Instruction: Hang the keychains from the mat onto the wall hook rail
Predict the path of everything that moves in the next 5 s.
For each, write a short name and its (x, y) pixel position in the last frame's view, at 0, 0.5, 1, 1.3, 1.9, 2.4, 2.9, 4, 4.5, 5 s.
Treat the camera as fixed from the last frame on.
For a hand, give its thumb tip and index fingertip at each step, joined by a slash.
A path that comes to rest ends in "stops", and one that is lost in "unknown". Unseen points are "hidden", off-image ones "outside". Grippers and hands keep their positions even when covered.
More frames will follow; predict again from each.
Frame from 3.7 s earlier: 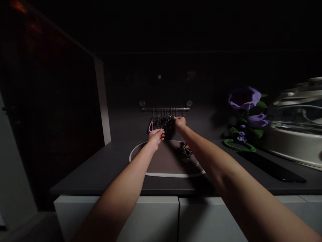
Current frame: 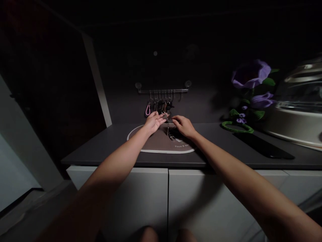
silver ring with keys: (168, 120) (169, 120) (174, 123) (173, 123) (171, 122) (170, 117) (172, 102) (173, 105) stops
left hand: (160, 113)/(159, 112) (163, 114)/(163, 113) (164, 116)/(164, 115) (169, 119)/(170, 119) (172, 116)/(170, 117) (167, 113)/(166, 114) (165, 114)/(163, 115) (163, 115)/(162, 116) (166, 119)/(165, 119) (171, 127)/(173, 127)
right hand: (173, 120)/(170, 119) (172, 119)/(171, 120) (177, 114)/(177, 116) (178, 114)/(178, 116) (173, 117)/(174, 119) (174, 111)/(176, 113) (173, 97)/(173, 99) (172, 102)/(173, 103) (176, 105)/(176, 103) (180, 121)/(178, 119)

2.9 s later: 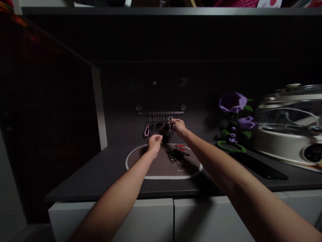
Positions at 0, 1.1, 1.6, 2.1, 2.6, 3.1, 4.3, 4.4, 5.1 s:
left hand: (164, 135)/(162, 137) (162, 136)/(161, 137) (165, 140)/(164, 140) (170, 148)/(172, 148) (171, 149)/(171, 150) (167, 145)/(168, 147) (168, 138)/(170, 139) (167, 138)/(169, 139) (163, 135)/(166, 136)
right hand: (171, 119)/(171, 121) (169, 123)/(170, 124) (173, 127)/(173, 125) (178, 142)/(177, 139) (178, 146)/(174, 146) (177, 145)/(173, 145) (171, 147)/(169, 141) (173, 145)/(170, 139) (175, 141)/(170, 139)

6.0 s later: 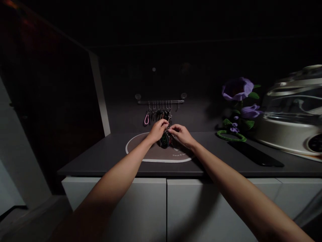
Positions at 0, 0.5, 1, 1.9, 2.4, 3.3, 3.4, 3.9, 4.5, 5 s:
black and green fob keychain: (165, 138) (171, 133) (178, 118) (177, 116) (177, 117) (174, 117) stops
red tag keychain: (179, 135) (179, 135) (179, 135) (179, 135) (179, 135) (177, 135) (176, 135) (173, 134) (167, 135) (165, 132)
left hand: (167, 124)/(169, 124) (165, 124)/(167, 125) (164, 126)/(166, 128) (164, 126)/(165, 129) (164, 127)/(165, 130) (168, 136)/(168, 137) (168, 136)/(168, 137) (167, 135)/(167, 135) (168, 132)/(167, 132) (164, 129)/(165, 130)
right hand: (169, 130)/(169, 131) (173, 124)/(174, 126) (178, 108)/(179, 112) (175, 106)/(175, 109) (176, 110)/(175, 110) (177, 137)/(178, 136) (177, 137)/(178, 137) (177, 133)/(177, 135) (172, 130)/(172, 132) (172, 129)/(172, 132)

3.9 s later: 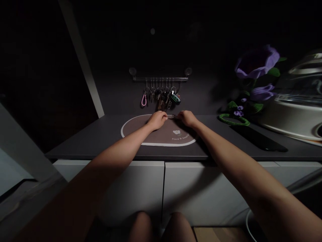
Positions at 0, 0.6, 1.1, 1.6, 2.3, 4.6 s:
red tag keychain: (174, 117) (167, 118) (166, 114) (167, 116) (170, 115) (182, 92)
left hand: (167, 118)/(167, 118) (168, 114)/(167, 114) (164, 111)/(165, 112) (164, 111)/(165, 112) (169, 112)/(168, 112) (168, 113)/(162, 97)
right hand: (178, 116)/(177, 118) (173, 112)/(172, 115) (173, 111)/(173, 114) (170, 116)/(170, 115) (171, 112)/(173, 112) (178, 102)/(181, 97)

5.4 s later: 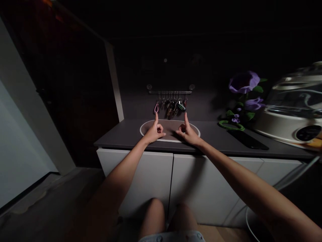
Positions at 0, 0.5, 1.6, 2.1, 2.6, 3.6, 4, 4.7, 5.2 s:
pink loop keychain: (156, 108) (156, 108) hidden (169, 96) (162, 114) (150, 123) (144, 126) hidden hidden
black and green fob keychain: (181, 106) (181, 106) hidden hidden (179, 119) hidden hidden hidden (184, 126)
red tag keychain: (185, 104) (185, 104) hidden hidden (181, 112) (187, 123) (188, 126) stops
bunch of dark keychains with brown strap: (170, 107) (170, 107) hidden (175, 96) (173, 120) (162, 125) stops
left hand: (166, 134)/(156, 113) (163, 115)/(154, 105) unknown
right hand: (177, 131)/(186, 113) (182, 112)/(187, 105) unknown

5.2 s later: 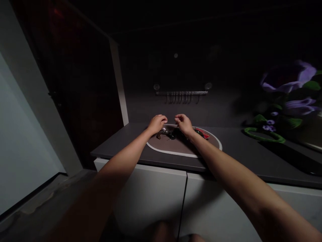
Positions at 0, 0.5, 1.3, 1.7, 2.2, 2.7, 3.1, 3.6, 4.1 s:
pink loop keychain: hidden hidden hidden (157, 130) (159, 129) (161, 129) (162, 131) (166, 116) (164, 106)
left hand: (166, 121)/(167, 122) (164, 130)/(165, 130) (163, 125)/(163, 127) (162, 119)/(163, 121) (162, 115)/(162, 117) (163, 115)/(163, 117) (163, 117)/(164, 119) (158, 116)/(159, 118) (157, 117)/(158, 119)
right hand: (175, 118)/(175, 117) (171, 126)/(169, 126) (170, 127)/(168, 128) (168, 126)/(167, 125) (166, 122)/(165, 120) (167, 120)/(166, 120) (168, 119)/(168, 121) (170, 106)/(172, 108) (169, 98)/(167, 99)

